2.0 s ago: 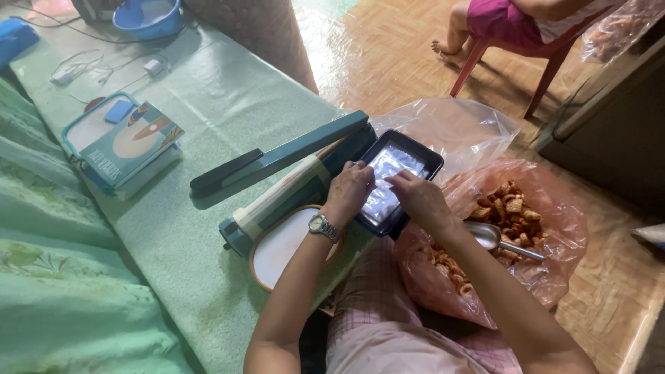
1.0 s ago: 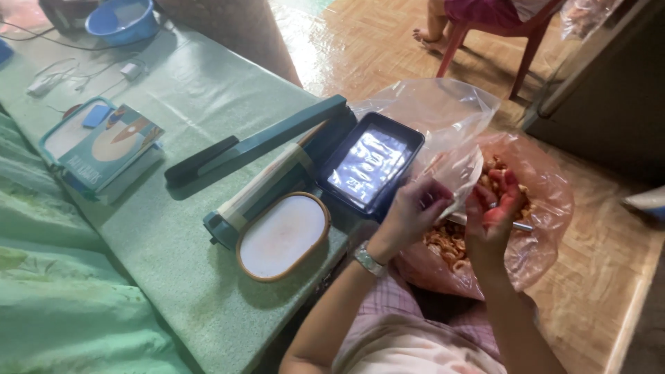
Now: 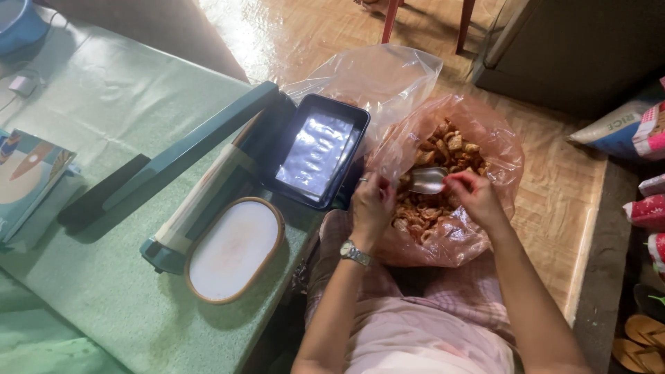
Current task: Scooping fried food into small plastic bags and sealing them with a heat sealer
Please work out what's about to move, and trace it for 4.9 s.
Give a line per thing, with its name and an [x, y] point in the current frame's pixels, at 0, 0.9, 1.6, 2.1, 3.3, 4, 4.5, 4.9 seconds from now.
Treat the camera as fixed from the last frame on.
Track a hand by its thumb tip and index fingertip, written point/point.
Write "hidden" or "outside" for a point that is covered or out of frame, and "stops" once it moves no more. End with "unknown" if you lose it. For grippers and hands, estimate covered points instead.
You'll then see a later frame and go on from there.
metal scoop: [436, 182] [423, 193] [418, 203] [415, 214] [461, 199] [470, 190] [464, 178] [462, 181]
small clear plastic bag: [387, 166] [383, 171] [380, 179] [373, 179] [398, 168] [432, 192] stops
left hand: [390, 186]/[388, 187] [382, 189]/[385, 182] [382, 194]/[387, 186] [371, 194]/[376, 186] [409, 183]/[410, 179] [431, 186]/[432, 182] [430, 185]/[430, 181] [430, 184]/[432, 169]
right hand: [446, 186]/[444, 184] [442, 192]/[439, 192] [437, 207]/[429, 201] [432, 221]/[425, 211] [478, 220]/[467, 208] [495, 197]/[494, 199] [484, 182]/[483, 187] [484, 187]/[483, 193]

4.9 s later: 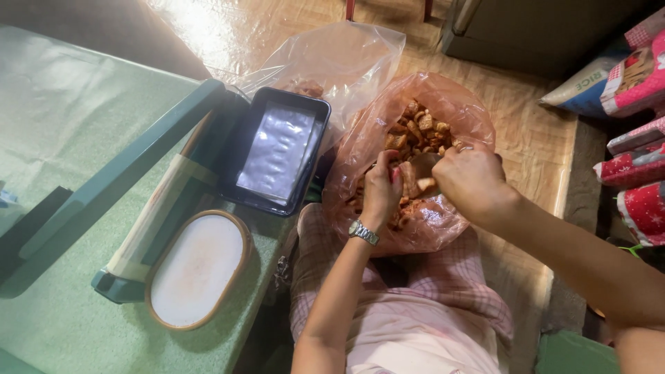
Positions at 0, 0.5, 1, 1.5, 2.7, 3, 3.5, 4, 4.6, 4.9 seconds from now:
metal scoop: [427, 171] [433, 173] [467, 150] [411, 189] stops
small clear plastic bag: [406, 181] [404, 182] [383, 177] [383, 173] [385, 176] [379, 185] [395, 184] [403, 198] [354, 191] [245, 209]
left hand: [399, 172]/[400, 157] [394, 172]/[402, 163] [374, 163]/[378, 159] [373, 164]/[376, 154] [386, 163]/[385, 158] [372, 161]/[369, 157] [395, 207]/[403, 176] [415, 238]/[422, 202] [386, 224]/[363, 173] [282, 231]/[193, 200]
right hand: [452, 171]/[453, 177] [460, 171]/[459, 176] [494, 160]/[491, 163] [421, 180]/[424, 174] [389, 168]/[387, 165] [389, 191]/[380, 172] [415, 160]/[413, 166] [416, 174]/[420, 186] [393, 238]/[380, 132] [298, 250]/[279, 178]

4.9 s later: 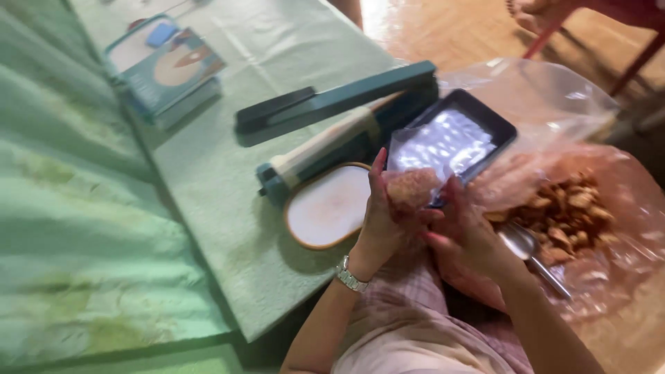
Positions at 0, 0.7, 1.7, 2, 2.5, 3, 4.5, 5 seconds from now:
small clear plastic bag: [412, 183] [335, 174] [331, 167] [330, 167] [328, 167] [323, 180] [338, 175] [344, 182]
teal heat sealer with lever arm: [335, 102] [335, 102] [335, 102] [335, 102] [335, 102] [335, 102] [330, 102] [356, 123]
left hand: [444, 218]/[381, 152] [341, 219]/[298, 173] [313, 191]/[309, 156] [328, 167]/[318, 146] [323, 166]/[309, 147] [307, 172]/[305, 178] [293, 146]/[311, 140] [279, 132]/[296, 136]
right hand: [426, 242]/[451, 173] [340, 207]/[344, 158] [360, 168]/[339, 161] [336, 163]/[323, 152] [337, 162]/[329, 154] [349, 162]/[346, 164] [309, 111]/[302, 101] [258, 130]/[262, 105]

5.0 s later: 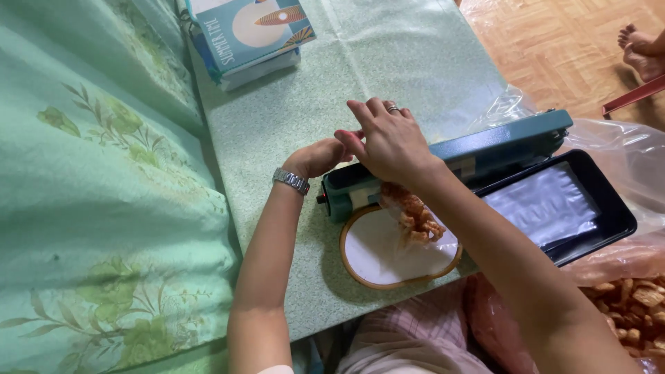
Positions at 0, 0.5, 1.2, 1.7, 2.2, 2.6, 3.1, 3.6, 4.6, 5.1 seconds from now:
metal scoop: [573, 329] [573, 329] [573, 329] [573, 329] [573, 329] [573, 329] [573, 329] [573, 329] [542, 315] [569, 316]
small clear plastic bag: [412, 213] [411, 217] [411, 214] [413, 212] [407, 211] [442, 226] [516, 273] outside [573, 179] [573, 179]
small clear plastic bag: hidden hidden hidden hidden hidden hidden hidden [531, 214] [599, 267] [557, 291]
left hand: [355, 134]/[370, 142] [377, 111]/[353, 75] [391, 122]/[356, 81] [399, 127]/[365, 86] [413, 131]/[382, 94] [513, 134]/[502, 64] [556, 304]/[521, 238] [482, 258]/[508, 225] [595, 270]/[610, 260] [544, 313]/[559, 308]
right hand: [341, 134]/[351, 105] [348, 148]/[352, 143] [437, 209]/[430, 187] [412, 209]/[413, 191] [409, 212]/[407, 195] [451, 267]/[452, 221] [533, 304]/[549, 275] outside [546, 352]/[557, 347] [590, 345]/[590, 335]

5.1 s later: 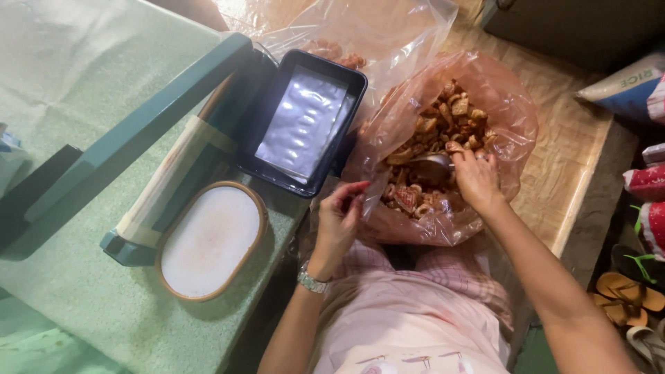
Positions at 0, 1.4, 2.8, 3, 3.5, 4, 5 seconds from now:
metal scoop: [434, 166] [434, 193] [461, 184] [459, 181] [463, 180] [463, 182] [443, 190]
small clear plastic bag: [354, 175] [345, 187] [419, 174] [420, 177] [424, 187] [431, 186] [431, 174]
left hand: [364, 197]/[369, 184] [364, 190]/[364, 184] [424, 174]/[425, 171] [422, 176]/[423, 172] [418, 180]/[418, 177] [421, 178]/[422, 175] [421, 163]/[422, 160]
right hand: [459, 175]/[455, 168] [455, 205]/[449, 192] [483, 201]/[486, 191] [481, 195]/[486, 187] [487, 189]/[489, 188] [498, 183]/[494, 188] [441, 189]/[442, 176]

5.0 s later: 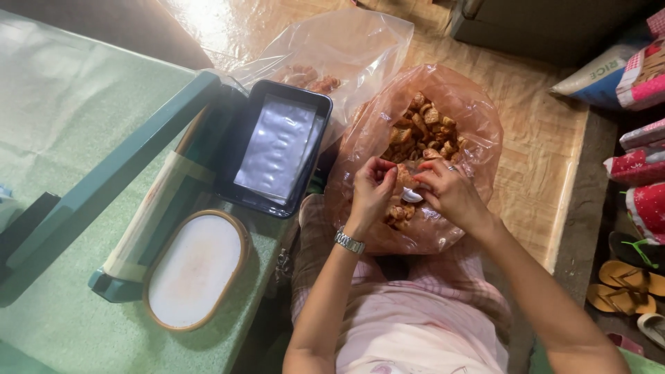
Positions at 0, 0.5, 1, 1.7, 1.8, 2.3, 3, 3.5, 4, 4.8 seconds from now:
small clear plastic bag: [405, 181] [407, 184] [411, 178] [394, 174] [393, 174] [394, 174] [367, 180] [373, 173] [385, 164] [375, 174]
golden piece of fried food: hidden hidden hidden hidden hidden hidden hidden [447, 152] [453, 124] [416, 150]
left hand: [395, 171]/[395, 167] [402, 209]/[415, 200] [419, 227]/[414, 184] [383, 202]/[374, 168] [381, 201]/[374, 167] [380, 196]/[375, 164] [382, 198]/[357, 171] [392, 192]/[364, 165] [394, 186]/[366, 151] [376, 185]/[348, 157]
right hand: [416, 193]/[416, 181] [417, 176]/[423, 171] [433, 157]/[432, 178] [430, 164]/[428, 162] [425, 170]/[422, 167] [425, 174]/[421, 166] [425, 180]/[425, 168] [442, 164]/[444, 160] [457, 138]/[461, 128] [428, 162]/[431, 148]

